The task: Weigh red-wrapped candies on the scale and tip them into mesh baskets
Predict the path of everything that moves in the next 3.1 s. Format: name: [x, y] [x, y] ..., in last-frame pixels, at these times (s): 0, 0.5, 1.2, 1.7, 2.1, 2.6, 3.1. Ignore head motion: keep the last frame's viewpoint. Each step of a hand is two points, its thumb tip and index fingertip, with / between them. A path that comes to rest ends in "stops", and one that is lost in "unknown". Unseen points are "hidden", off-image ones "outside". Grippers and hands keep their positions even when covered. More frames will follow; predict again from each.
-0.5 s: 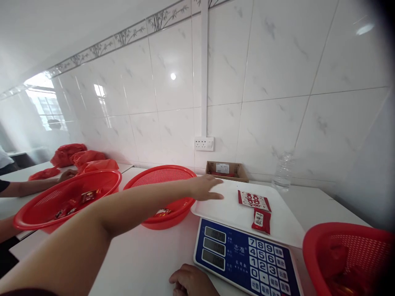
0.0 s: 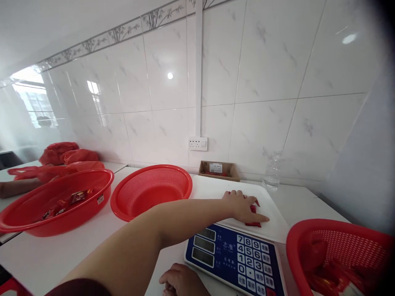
red-wrapped candy packets: [253, 213] [251, 204] [173, 191] [167, 192] stops
left hand: [272, 223]/[256, 199] [249, 214]/[248, 205] [176, 197]/[177, 186] [172, 233]/[181, 220] outside outside outside
right hand: outside/[156, 284] outside/[157, 283] [169, 294]/[159, 286] [166, 287]/[157, 278] outside outside/[311, 279] outside/[358, 277]

